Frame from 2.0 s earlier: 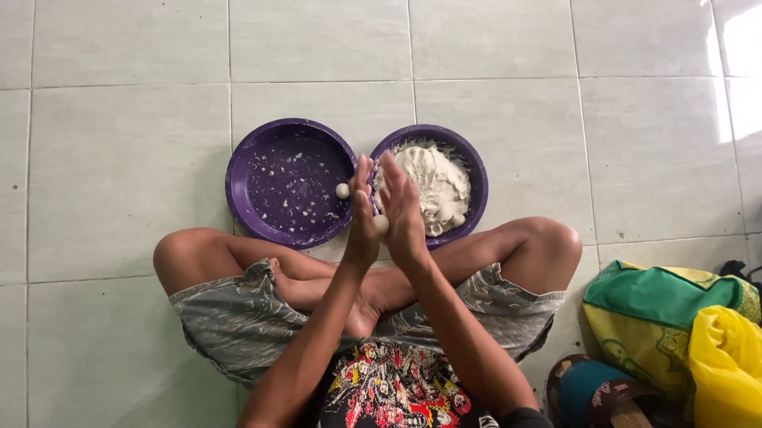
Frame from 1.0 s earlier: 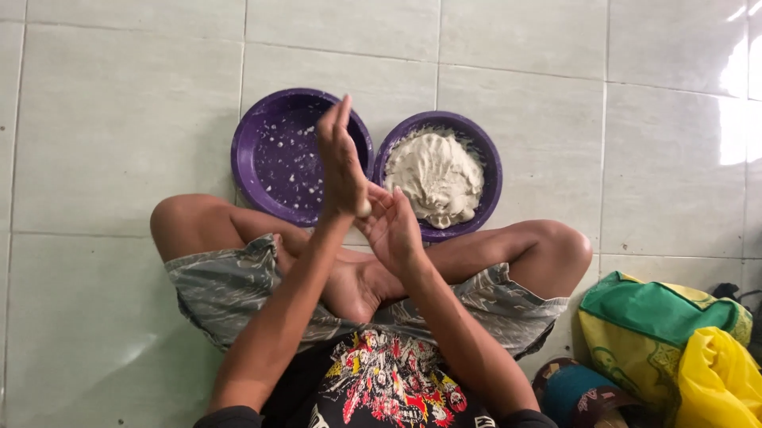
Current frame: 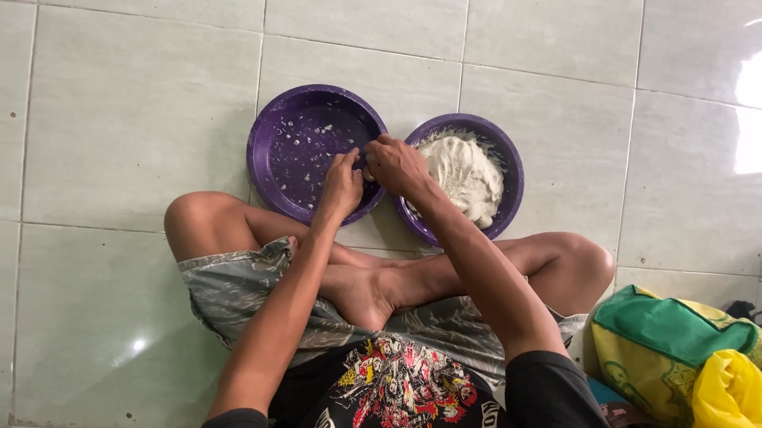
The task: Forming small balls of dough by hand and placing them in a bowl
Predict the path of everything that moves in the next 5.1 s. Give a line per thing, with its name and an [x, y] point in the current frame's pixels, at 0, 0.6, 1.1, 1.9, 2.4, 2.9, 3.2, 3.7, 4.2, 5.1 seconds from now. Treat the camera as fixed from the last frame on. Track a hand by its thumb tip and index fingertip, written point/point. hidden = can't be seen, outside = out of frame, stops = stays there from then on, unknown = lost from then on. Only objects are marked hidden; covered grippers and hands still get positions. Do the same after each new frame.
small white dough ball: [387, 162] [376, 140] stops
left hand: [357, 173]/[356, 151] [375, 195]/[368, 184] [372, 203]/[365, 193] [411, 227]/[407, 214] stops
right hand: [375, 164]/[370, 153] [395, 152]/[381, 147] [443, 175]/[436, 166] [439, 201]/[438, 204] [445, 192]/[453, 188] [426, 203]/[431, 208] [422, 205]/[437, 183] [452, 204]/[451, 209] [434, 203]/[438, 198] [451, 207]/[438, 200]

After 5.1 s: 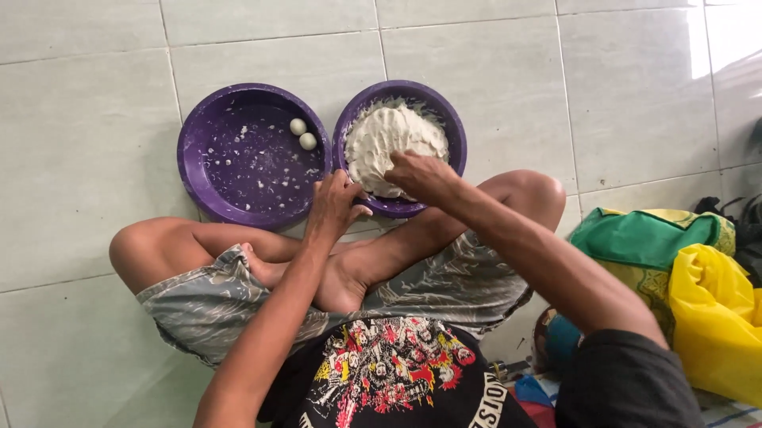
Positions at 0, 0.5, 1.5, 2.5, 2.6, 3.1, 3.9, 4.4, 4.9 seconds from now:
small white dough ball: hidden hidden [401, 167] [372, 171] [361, 171] [348, 172] [353, 173] [349, 171] [361, 175]
left hand: [370, 214]/[363, 199] [370, 214]/[363, 199] [372, 216]/[365, 202] [381, 175]/[377, 150] [365, 167]/[373, 156] [360, 175]/[336, 139] [325, 151]/[362, 152] [319, 142]/[363, 137] [348, 149]/[361, 125]
right hand: [404, 180]/[389, 175] [396, 178]/[392, 175] [387, 142]/[378, 123] [393, 146]/[362, 176] [402, 144]/[382, 159] [389, 183]/[391, 181] [373, 166]/[361, 150] [376, 170]/[370, 157] [417, 151]/[404, 138]

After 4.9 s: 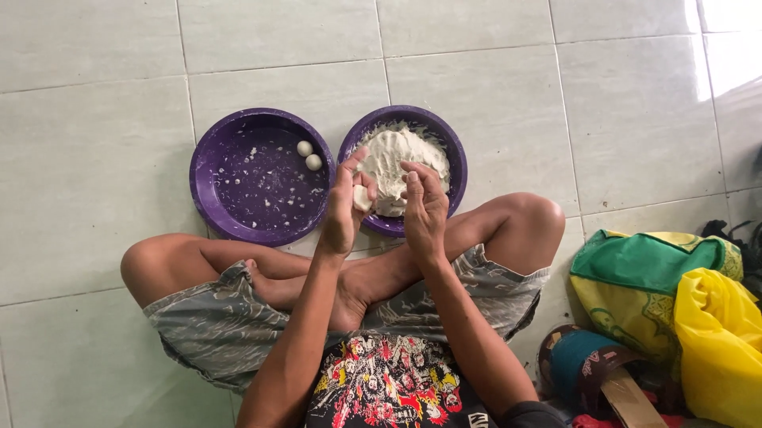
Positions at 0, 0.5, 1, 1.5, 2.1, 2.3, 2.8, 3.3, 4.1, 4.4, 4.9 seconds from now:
small white dough ball: [361, 197] [355, 201] [382, 200] [373, 194] [375, 188] [380, 194] [401, 204] hidden hidden hidden [407, 217]
left hand: [348, 173]/[362, 149] [335, 176]/[342, 146] [349, 176]/[331, 138] [338, 181]/[368, 162] [385, 203]/[380, 174] [387, 201]/[377, 184] [377, 205]/[363, 165] [423, 228]/[409, 177] [374, 209]/[375, 180] [347, 174]/[341, 139] [411, 240]/[404, 194]
right hand: [415, 175]/[402, 162] [417, 175]/[404, 162] [374, 195]/[374, 178] [376, 193]/[375, 177] [384, 191]/[379, 182] [398, 187]/[402, 163] [414, 165]/[415, 141] [410, 178]/[380, 163] [453, 169]/[446, 140] [384, 217]/[372, 184] [446, 155]/[439, 135]

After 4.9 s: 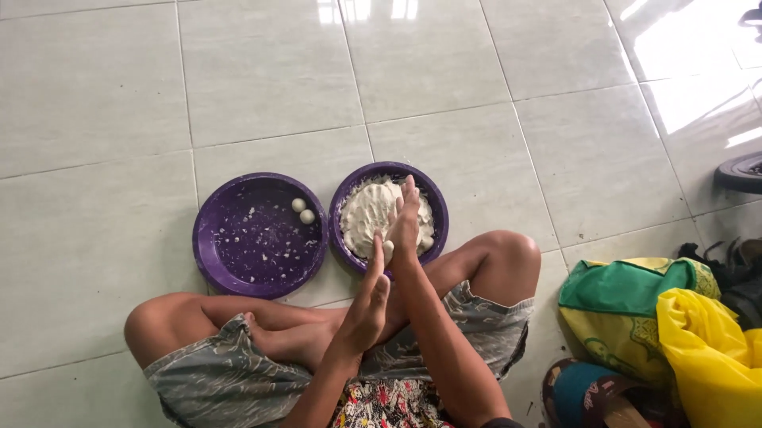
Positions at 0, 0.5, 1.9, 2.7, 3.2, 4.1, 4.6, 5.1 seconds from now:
small white dough ball: [387, 250] [336, 244] [364, 252] hidden hidden hidden hidden hidden
left hand: [388, 266]/[381, 228] [314, 207]/[304, 179] [354, 234]/[351, 205] [337, 230]/[343, 199] [354, 223]/[343, 195] [353, 210]/[341, 185] [387, 254]/[377, 214] [370, 231]/[361, 197]
right hand: [418, 192]/[412, 177] [360, 252]/[344, 226] [395, 210]/[386, 184] [365, 255]/[366, 224] [366, 238]/[359, 213] [372, 260]/[361, 239] [397, 210]/[392, 192] [396, 224]/[385, 201]

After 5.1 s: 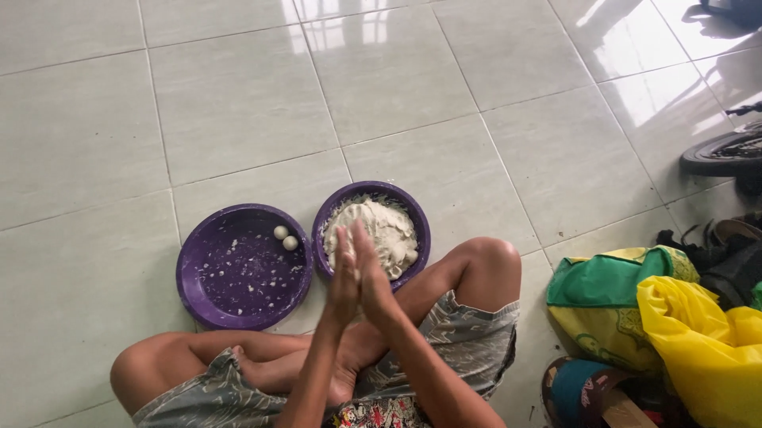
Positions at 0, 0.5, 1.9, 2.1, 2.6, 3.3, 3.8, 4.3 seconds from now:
small white dough ball: hidden hidden hidden hidden hidden [323, 266] [331, 270] [339, 274]
left hand: [343, 250]/[334, 218] [341, 246]/[332, 220] [312, 255]/[301, 224] [311, 251]/[300, 221] [312, 252]/[300, 223] [306, 249]/[306, 213] [317, 249]/[305, 217] [305, 259]/[310, 224]
right hand: [369, 240]/[358, 219] [367, 245]/[353, 220] [332, 244]/[319, 217] [317, 256]/[311, 228] [323, 264]/[314, 242] [339, 225]/[327, 204] [359, 229]/[342, 210] [355, 226]/[334, 201]

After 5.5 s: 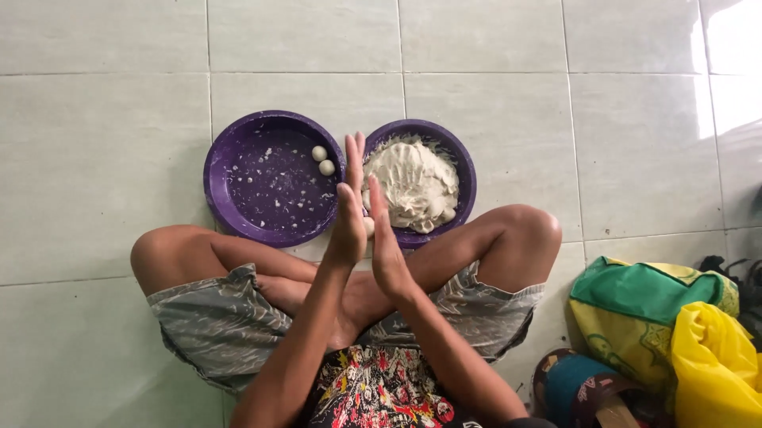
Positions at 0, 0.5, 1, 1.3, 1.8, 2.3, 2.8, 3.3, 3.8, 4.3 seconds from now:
small white dough ball: [368, 227] [368, 223] [373, 226] [380, 225] [392, 227] [393, 229] [366, 235] [377, 237] [378, 228] [372, 246]
left hand: [344, 186]/[357, 137] [350, 181]/[358, 137] [349, 186]/[361, 140] [353, 195]/[365, 146] [369, 227]/[387, 169] [371, 224]/[381, 180] [341, 197]/[350, 145] [350, 194]/[353, 148] [356, 195]/[366, 137] [367, 199]/[365, 151]
right hand: [391, 204]/[379, 168] [385, 200]/[376, 164] [397, 212]/[383, 172] [404, 193]/[388, 160] [419, 177]/[407, 140] [440, 176]/[424, 129] [390, 211]/[376, 174] [393, 206]/[385, 176] [404, 195]/[389, 161] [402, 210]/[395, 172]

